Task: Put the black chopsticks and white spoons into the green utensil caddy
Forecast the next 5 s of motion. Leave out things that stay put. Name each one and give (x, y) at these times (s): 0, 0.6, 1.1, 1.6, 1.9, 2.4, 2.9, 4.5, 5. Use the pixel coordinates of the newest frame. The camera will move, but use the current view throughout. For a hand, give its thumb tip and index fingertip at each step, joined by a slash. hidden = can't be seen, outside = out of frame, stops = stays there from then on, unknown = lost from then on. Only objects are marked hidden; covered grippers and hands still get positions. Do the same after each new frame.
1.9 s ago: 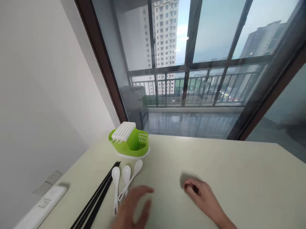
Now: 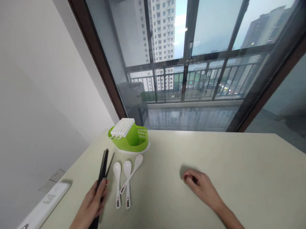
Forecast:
pair of black chopsticks: (99, 188) (163, 185) (169, 195) (172, 199) stops
pair of black chopsticks: (101, 188) (164, 185) (170, 196) (173, 199) stops
pair of black chopsticks: (102, 189) (165, 186) (171, 197) (174, 200) stops
white spoon: (118, 182) (118, 182) (118, 182) (118, 182) (117, 172) (122, 174) (128, 168) (188, 167) (186, 164)
white spoon: (128, 181) (128, 181) (128, 181) (128, 181) (128, 178) (128, 174) (133, 168) (194, 172) (193, 166)
white spoon: (133, 172) (133, 172) (133, 172) (133, 172) (133, 172) (134, 167) (138, 164) (197, 168) (198, 171)
left hand: (112, 181)/(114, 184) (161, 187)/(162, 186) (164, 200)/(163, 188) (151, 184)/(146, 176) (129, 176)/(116, 167) (127, 174)/(119, 168) (129, 174)/(126, 171) (178, 183)/(183, 171) (181, 171)/(185, 165)
right hand: (187, 178)/(185, 183) (185, 175)/(181, 180) (185, 175)/(180, 179) (185, 175)/(181, 179) (185, 175)/(182, 180) (185, 175)/(182, 180) (185, 175)/(182, 180) (204, 155)/(192, 157) (203, 155)/(195, 161)

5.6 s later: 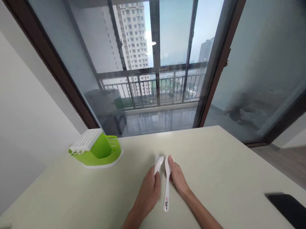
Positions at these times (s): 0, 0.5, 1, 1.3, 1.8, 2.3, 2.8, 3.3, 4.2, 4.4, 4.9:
green utensil caddy: (96, 149) (96, 149) (96, 149) (96, 149) (96, 149) (96, 149) (96, 149) (96, 149) (96, 149) (97, 151) (113, 150)
white spoon: (157, 169) (158, 177) (165, 174) (165, 175) (162, 181) (163, 180) (164, 182) (167, 185) (168, 200) stops
white spoon: (159, 167) (160, 175) (166, 174) (166, 175) (164, 181) (165, 180) hidden hidden (174, 206) stops
white spoon: (168, 179) (171, 182) (169, 181) (167, 181) (167, 186) (167, 187) (170, 184) (174, 189) (180, 209) stops
left hand: (159, 171)/(163, 167) (166, 167)/(166, 168) (173, 168)/(172, 166) (173, 171)/(172, 168) (168, 179)/(169, 173) (169, 183)/(170, 170) (168, 199)/(167, 178) (169, 204)/(169, 181) (155, 172)/(150, 156) (112, 140)/(105, 132) (109, 137)/(113, 135)
right hand: (169, 157)/(168, 171) (169, 160)/(166, 162) (170, 159)/(169, 161) (171, 159)/(167, 160) (168, 160)/(161, 164) (170, 159)/(165, 167) (173, 156)/(169, 164) (174, 156)/(170, 162) (179, 153)/(176, 160) stops

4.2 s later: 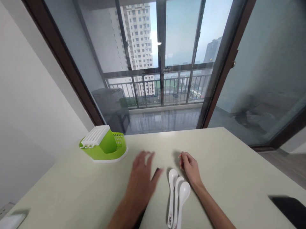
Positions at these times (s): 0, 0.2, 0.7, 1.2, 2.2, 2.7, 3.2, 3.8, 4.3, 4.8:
green utensil caddy: (104, 145) (105, 146) (119, 145) (166, 145) (170, 149) stops
left hand: (159, 169)/(154, 154) (118, 137)/(111, 129) (116, 134)/(119, 133) (171, 141)/(173, 135) (144, 144)/(148, 140) (148, 172)/(150, 171) (154, 182)/(152, 185) (157, 184)/(150, 191) (158, 190)/(153, 194) (152, 180)/(148, 190)
right hand: (183, 153)/(179, 159) (183, 153)/(180, 159) (184, 153)/(182, 159) (192, 152)/(191, 154) (189, 156)/(195, 153) (191, 157)/(197, 154) (193, 158)/(199, 156) (195, 157)/(201, 157) (222, 195)/(228, 192) unknown

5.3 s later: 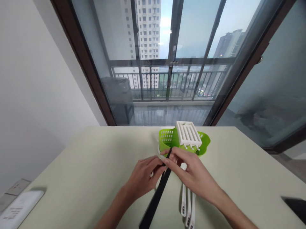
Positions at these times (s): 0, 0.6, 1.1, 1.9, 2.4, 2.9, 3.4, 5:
pair of black chopsticks: (164, 167) (164, 162) (188, 114) (173, 127) stops
pair of black chopsticks: (155, 198) (155, 198) (155, 198) (155, 198) (158, 191) (140, 166) (135, 163) (148, 170)
left hand: (163, 167)/(163, 171) (162, 171)/(164, 172) (140, 154)/(149, 158) (155, 164)/(153, 173) (164, 191)/(155, 185) (144, 169)/(145, 167) (141, 161)/(140, 162) (146, 181)/(152, 175)
right hand: (165, 160)/(170, 166) (166, 156)/(168, 161) (203, 104)/(203, 111) (182, 111)/(185, 106) (170, 144)/(168, 145) (173, 146)/(171, 148) (173, 145)/(171, 148) (143, 167)/(149, 176)

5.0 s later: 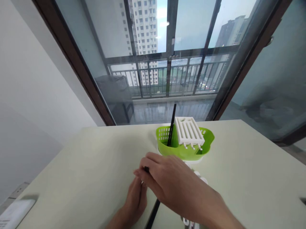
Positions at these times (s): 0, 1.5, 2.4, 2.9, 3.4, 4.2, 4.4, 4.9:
pair of black chopsticks: (145, 173) (185, 114) (171, 126) stops
pair of black chopsticks: (155, 209) (155, 209) (162, 193) (145, 174) (146, 169) (151, 170) (157, 172) (166, 170)
left hand: (145, 183)/(152, 177) (160, 176)/(158, 163) (169, 195)/(162, 186) (151, 174)/(150, 173) (150, 170)/(150, 170) (152, 173)/(156, 183) (158, 177)/(161, 188) (166, 186)/(169, 184)
right hand: (137, 172)/(144, 181) (194, 109)/(203, 114) (176, 114)/(176, 113) (177, 132)/(175, 133) (173, 138)/(171, 143) (146, 162)/(152, 174) (149, 163)/(155, 172) (160, 163)/(166, 174)

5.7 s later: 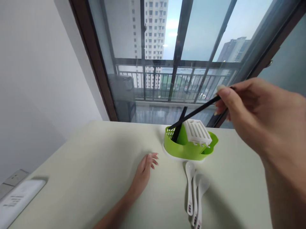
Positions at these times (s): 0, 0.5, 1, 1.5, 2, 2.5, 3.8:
pair of black chopsticks: (200, 109) (179, 126) stops
white spoon: (190, 184) (190, 184) (190, 184) (190, 184) (187, 184) (185, 180) (196, 128)
left hand: (150, 155)/(158, 156) (155, 157)/(160, 162) (163, 167)/(164, 176) (167, 183)/(163, 186) (183, 202)/(176, 195) (179, 190)/(171, 195) (145, 149)/(143, 151)
right hand: (219, 91)/(218, 100) (177, 112)/(179, 117) (196, 113)/(195, 114) (193, 123)/(191, 128) (192, 127)/(189, 132) (198, 127)/(194, 134) (199, 125)/(194, 121)

